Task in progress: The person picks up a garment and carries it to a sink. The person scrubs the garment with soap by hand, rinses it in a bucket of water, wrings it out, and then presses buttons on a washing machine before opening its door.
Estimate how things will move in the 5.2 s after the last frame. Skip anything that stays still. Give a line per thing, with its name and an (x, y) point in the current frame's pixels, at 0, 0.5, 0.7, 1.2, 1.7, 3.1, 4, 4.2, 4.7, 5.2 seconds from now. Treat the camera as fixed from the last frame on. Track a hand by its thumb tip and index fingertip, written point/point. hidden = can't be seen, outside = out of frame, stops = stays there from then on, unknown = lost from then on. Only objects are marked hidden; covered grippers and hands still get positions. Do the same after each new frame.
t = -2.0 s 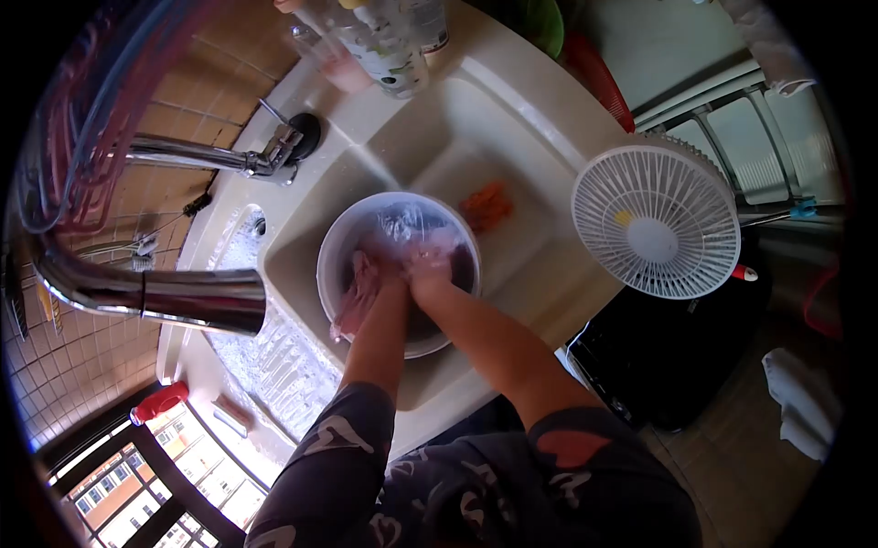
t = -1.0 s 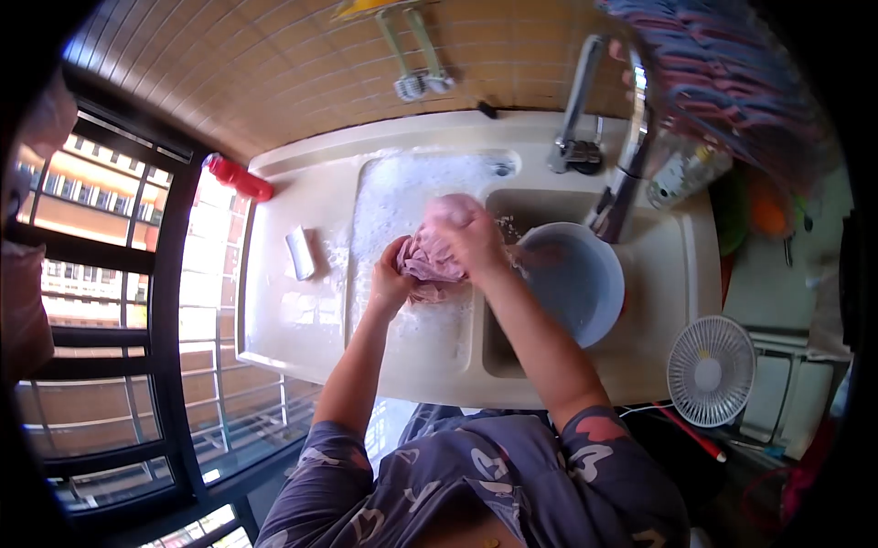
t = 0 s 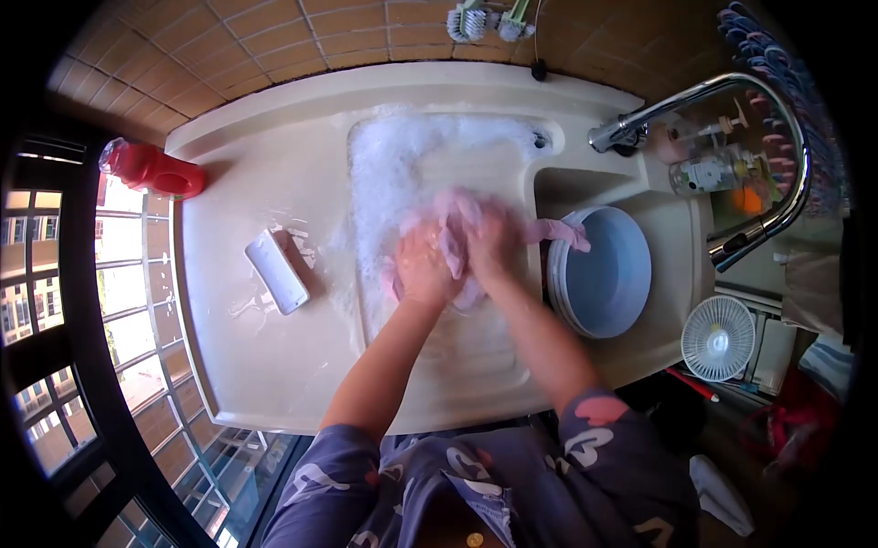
pink garment: (454, 244) (484, 230) (477, 234) (463, 227) (455, 226) (459, 239) (532, 236) (622, 280) (549, 270) (595, 271)
left hand: (460, 253)/(442, 216) (456, 254)/(436, 204) (451, 259)/(436, 205) (469, 268)/(433, 208) (459, 251)/(446, 225) (476, 252)/(459, 220) (512, 243)/(502, 194) (612, 279)/(642, 243) (521, 290)/(526, 260) (447, 294)/(431, 277)
right hand: (461, 219)/(467, 204) (519, 251)/(535, 222) (538, 229)/(550, 206) (434, 222)/(485, 187) (460, 238)/(468, 218) (454, 183)/(462, 177) (580, 197)/(566, 207) (643, 266)/(660, 259) (534, 259)/(536, 248) (607, 261)/(594, 239)

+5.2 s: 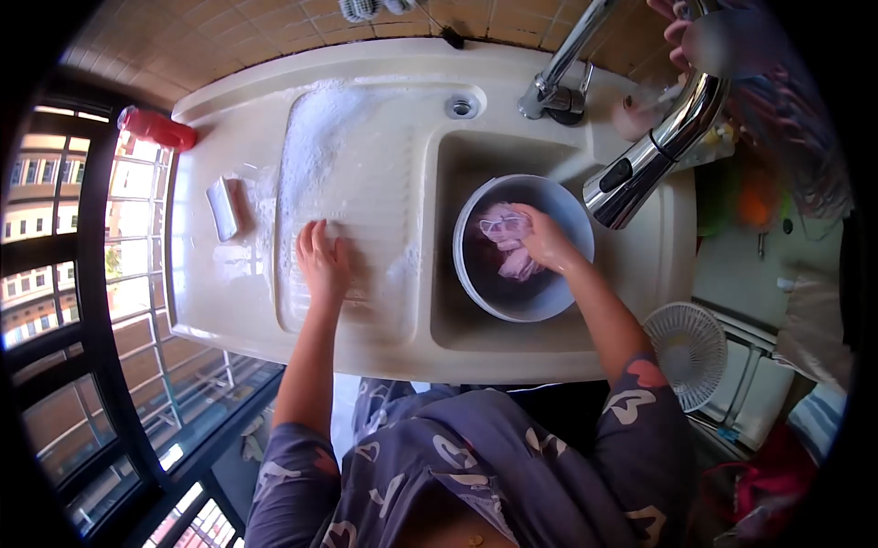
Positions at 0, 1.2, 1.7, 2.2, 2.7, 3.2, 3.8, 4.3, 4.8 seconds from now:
pink garment: (510, 242) (504, 252) (388, 204) (306, 276) (319, 220) (324, 212) (319, 221) (335, 219) (342, 206)
left hand: (338, 239)/(322, 220) (336, 240)/(322, 221) (375, 240)/(386, 224) (267, 225)/(276, 198) (308, 146)/(266, 110) (385, 146)/(400, 125) (336, 224)/(321, 182) (349, 216)/(350, 195) (343, 198)/(334, 169)
right hand: (525, 233)/(513, 208) (510, 231)/(509, 217) (400, 189)/(424, 152) (337, 298)/(351, 267) (324, 231)/(346, 201) (329, 223)/(349, 204) (323, 201)/(340, 200) (343, 199)/(354, 204) (346, 157)/(361, 165)

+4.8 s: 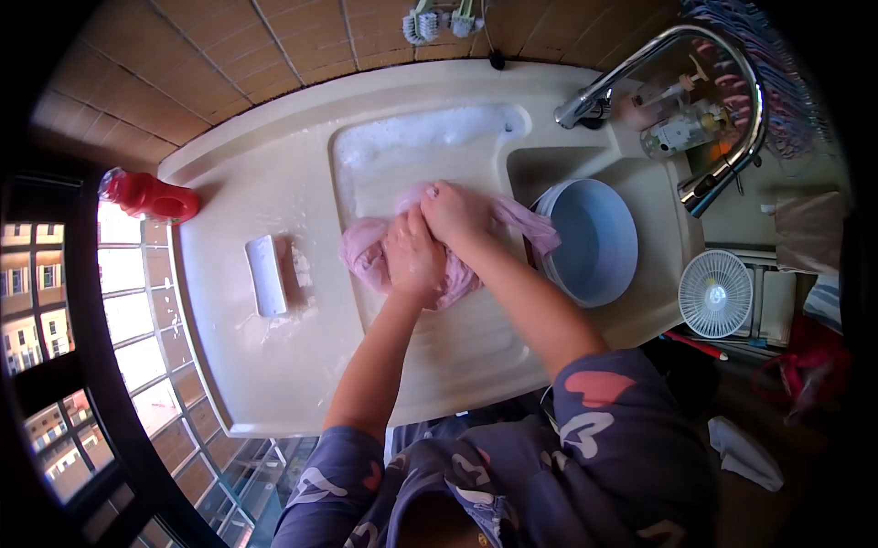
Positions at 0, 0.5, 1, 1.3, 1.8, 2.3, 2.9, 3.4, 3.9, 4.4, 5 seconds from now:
pink garment: (432, 244) (602, 226) (547, 236) (550, 237) (547, 231) (554, 234) (609, 249) (501, 295) (450, 307) (455, 275) (398, 173)
left hand: (432, 235)/(416, 206) (572, 229)/(572, 192) (563, 260)/(556, 218) (567, 240)/(562, 215) (583, 227)/(558, 229) (567, 247)/(556, 238) (602, 285)/(589, 219) (514, 273)/(517, 235) (417, 322)/(427, 300) (437, 312)/(402, 267) (343, 133)/(313, 111)
right hand: (425, 192)/(437, 198) (646, 216)/(630, 208) (544, 240)/(544, 219) (549, 234)/(547, 215) (554, 253)/(552, 237) (548, 237)/(545, 229) (611, 237)/(602, 225) (501, 331)/(502, 301) (447, 390)/(452, 384) (449, 249)/(467, 224) (394, 229)/(408, 195)

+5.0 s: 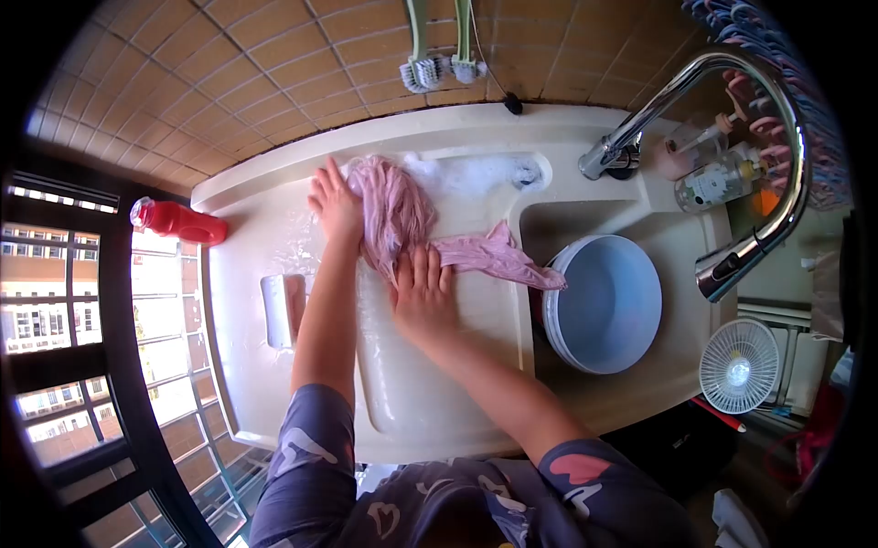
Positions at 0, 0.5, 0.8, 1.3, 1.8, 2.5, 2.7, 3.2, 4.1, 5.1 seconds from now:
pink garment: (405, 226) (476, 243) (448, 275) (438, 290) (446, 267) (501, 291) (601, 308) (588, 302) (580, 298) (599, 317)
left hand: (356, 180)/(327, 158) (470, 204)/(485, 196) (442, 272)/(428, 238) (439, 300)/(430, 271) (444, 271)/(437, 257) (511, 275)/(502, 262) (624, 328)/(641, 292) (521, 330)/(524, 303) (437, 339)/(421, 322) (442, 337)/(427, 316)
right hand: (394, 284)/(410, 251) (404, 294)/(412, 276) (477, 269)/(498, 255) (439, 299)/(451, 295) (446, 250)/(452, 252) (523, 275)/(529, 262) (638, 298)/(638, 284) (555, 312)/(561, 279) (564, 278)/(561, 284) (599, 306)/(597, 297)

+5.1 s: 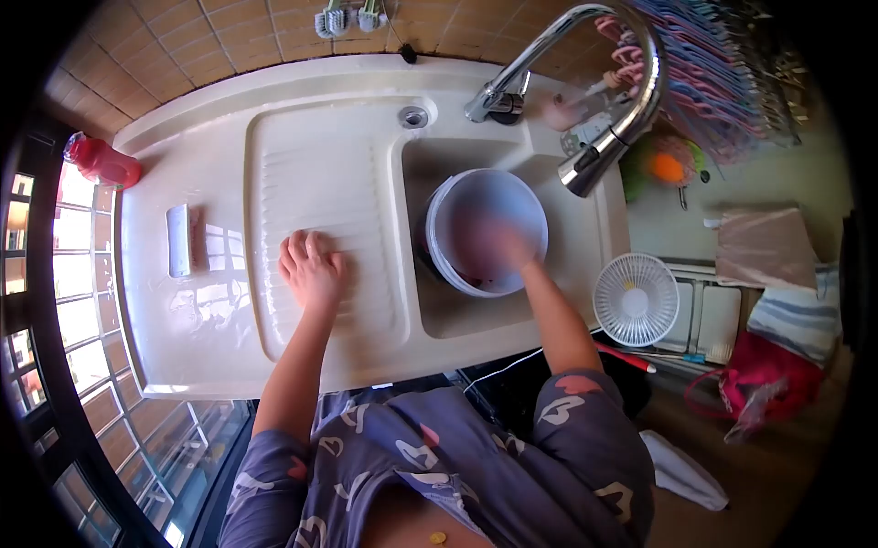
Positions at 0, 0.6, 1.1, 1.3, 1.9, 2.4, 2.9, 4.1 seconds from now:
pink garment: (483, 247) (467, 237) (470, 247) (502, 246) (480, 239) (464, 237) (465, 239) (525, 229)
right hand: (482, 235)/(480, 229) (454, 225)/(458, 216) (463, 233)/(469, 224) (518, 230)/(522, 217) (503, 225)/(507, 212) (454, 224)/(459, 206) (457, 243)/(465, 235) (574, 209)/(568, 202)

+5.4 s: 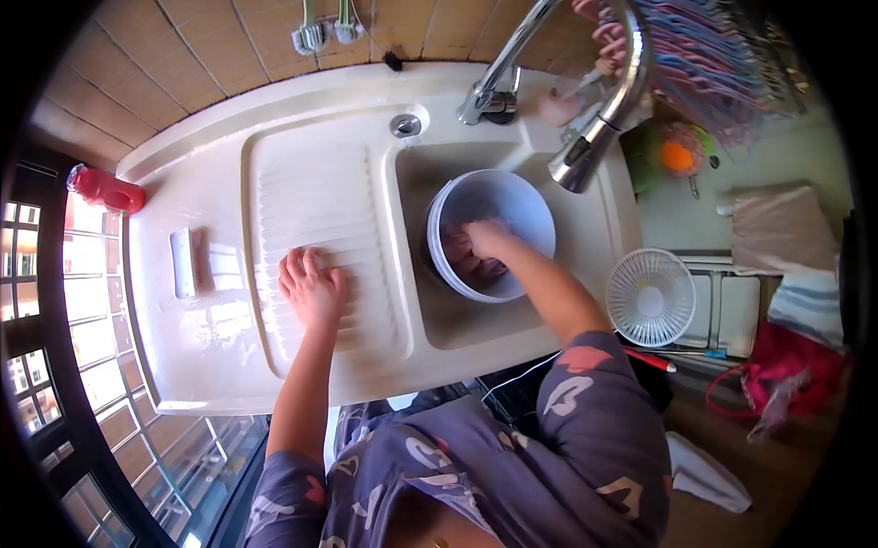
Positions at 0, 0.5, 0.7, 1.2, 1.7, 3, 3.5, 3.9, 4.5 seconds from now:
pink garment: (471, 252) (441, 213) (341, 190) (339, 225) (299, 210) (363, 158) (318, 191) (322, 224) (343, 222)
left hand: (328, 271)/(314, 250) (399, 202)/(431, 193) (368, 196)/(409, 190) (321, 218)/(311, 193) (328, 229)/(295, 203) (370, 133)/(326, 115) (298, 188)/(283, 163) (319, 214)/(300, 188) (327, 213)/(321, 198)
right hand: (471, 245)/(464, 230) (466, 231)/(430, 196) (332, 254)/(294, 229) (362, 223)/(371, 192) (297, 201)/(301, 179) (395, 94)/(417, 93) (322, 176)/(338, 157) (319, 203)/(321, 188) (331, 184)/(340, 188)

